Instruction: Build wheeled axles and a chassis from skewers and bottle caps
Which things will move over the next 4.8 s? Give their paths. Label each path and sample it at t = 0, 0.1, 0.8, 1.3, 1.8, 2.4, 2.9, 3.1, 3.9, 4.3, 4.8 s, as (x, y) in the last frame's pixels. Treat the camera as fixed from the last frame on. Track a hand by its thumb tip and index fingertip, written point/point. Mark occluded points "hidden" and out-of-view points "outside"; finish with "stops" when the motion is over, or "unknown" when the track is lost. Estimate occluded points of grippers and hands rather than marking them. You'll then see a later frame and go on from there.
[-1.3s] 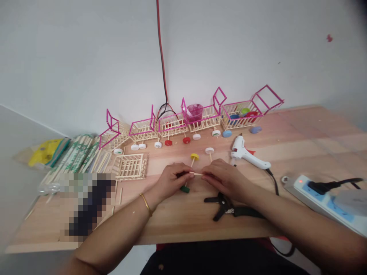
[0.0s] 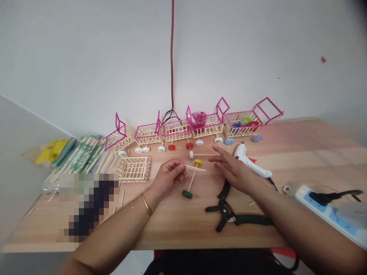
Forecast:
short wooden skewer piece: (196, 169) (196, 169) (198, 177) (193, 174) (185, 172) (186, 176) (187, 173) (188, 171) (183, 164) (184, 168) (187, 175)
short wooden skewer piece: (195, 167) (195, 167) (201, 173) (213, 168) (213, 158) (210, 153) stops
white hot glue gun: (249, 162) (249, 162) (249, 162) (249, 162) (249, 162) (249, 162) (249, 162) (249, 162) (244, 159) (248, 152) (226, 169)
left hand: (185, 166)/(184, 167) (186, 166)/(184, 167) (193, 175)/(193, 174) (186, 167)/(181, 166) (186, 167)/(184, 160) (188, 170)/(186, 164) (188, 169)/(187, 165) (190, 171)/(188, 166) (187, 168)/(187, 168) (186, 170)/(189, 168) (191, 177)/(195, 176)
right hand: (218, 163)/(213, 146) (218, 163)/(212, 151) (213, 173)/(208, 174) (221, 169)/(215, 168) (221, 161)/(218, 158) (215, 170)/(212, 167) (229, 159)/(227, 157) (247, 150)/(246, 147) (247, 166)/(248, 156) (249, 161)/(246, 155) (230, 177)/(224, 168)

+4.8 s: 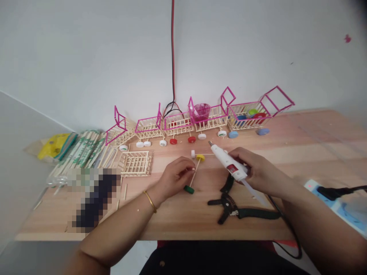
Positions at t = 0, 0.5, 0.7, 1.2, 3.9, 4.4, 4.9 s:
skewer axle with green and yellow caps: (195, 173) (205, 174) (203, 171) (198, 165) stops
short wooden skewer piece: (189, 170) (205, 186) (203, 178) (179, 164) (178, 160) (179, 161) (180, 162)
white hot glue gun: (229, 163) (232, 168) (233, 167) (231, 177) (217, 187) stops
left hand: (193, 172)/(197, 170) (197, 182)/(203, 181) (194, 175)/(200, 174) (185, 163)/(188, 160) (181, 161)/(181, 159) (181, 162)/(183, 160) (182, 163)/(184, 161)
right hand: (233, 171)/(228, 162) (232, 171)/(231, 168) (234, 170)/(231, 169) (235, 177)/(233, 179) (217, 192)/(207, 178) unknown

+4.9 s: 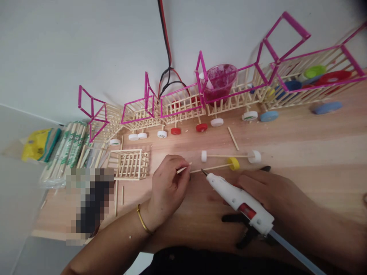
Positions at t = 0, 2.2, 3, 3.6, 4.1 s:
short wooden skewer piece: (183, 167) (186, 169) (188, 171) (196, 176) (197, 176)
white hot glue gun: (240, 202) hidden (243, 200) (248, 190) (248, 190)
left hand: (187, 168)/(190, 167) (189, 169)/(193, 167) (191, 171)/(195, 170) (200, 175)/(202, 174) (202, 176)/(203, 173)

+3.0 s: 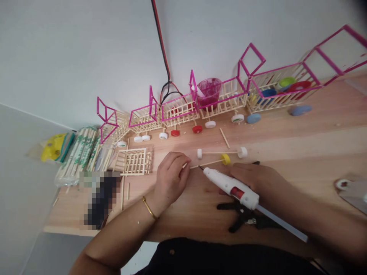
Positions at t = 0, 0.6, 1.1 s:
short wooden skewer piece: (185, 165) (192, 169) (194, 169)
white hot glue gun: (232, 188) (236, 179) (236, 179)
left hand: (188, 165)/(191, 163) (196, 168)/(197, 167) (197, 169)/(198, 167)
right hand: (227, 184)/(222, 178) (225, 181)/(235, 181) (227, 182)/(234, 184)

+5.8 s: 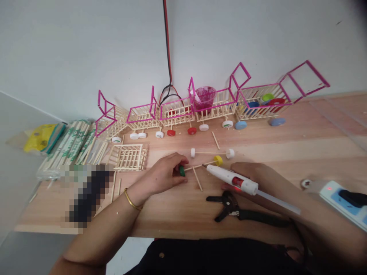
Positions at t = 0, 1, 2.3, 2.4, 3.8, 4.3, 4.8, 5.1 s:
short wooden skewer piece: (216, 140) (216, 140) (216, 140) (216, 140) (216, 140) (211, 139) (210, 164) (206, 172)
white hot glue gun: (232, 179) (232, 178) (232, 178) (234, 177) (255, 159) (267, 158) stops
left hand: (185, 179)/(188, 166) (185, 179)/(188, 166) (184, 179)/(188, 166) (185, 180)/(188, 166) (191, 184)/(188, 165) (191, 184)/(188, 166) (191, 182)/(188, 167) (190, 181)/(188, 169)
right hand: (225, 184)/(234, 185) (226, 183)/(233, 184) (224, 186)/(234, 182) (225, 186)/(236, 182) (249, 152)/(248, 153) (216, 144)/(220, 146) (218, 176)/(216, 177) (214, 179)/(215, 184)

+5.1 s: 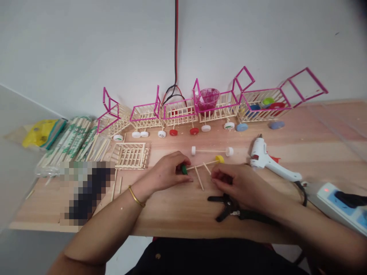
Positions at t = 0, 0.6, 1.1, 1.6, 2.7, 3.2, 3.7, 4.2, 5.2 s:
right hand: (216, 179)/(217, 183) (215, 179)/(215, 183) (214, 180)/(214, 183) (213, 180)/(214, 184) (212, 178)/(219, 183) (210, 176)/(217, 183) (210, 176)/(216, 183) (208, 177)/(217, 183) (228, 156)/(225, 156)

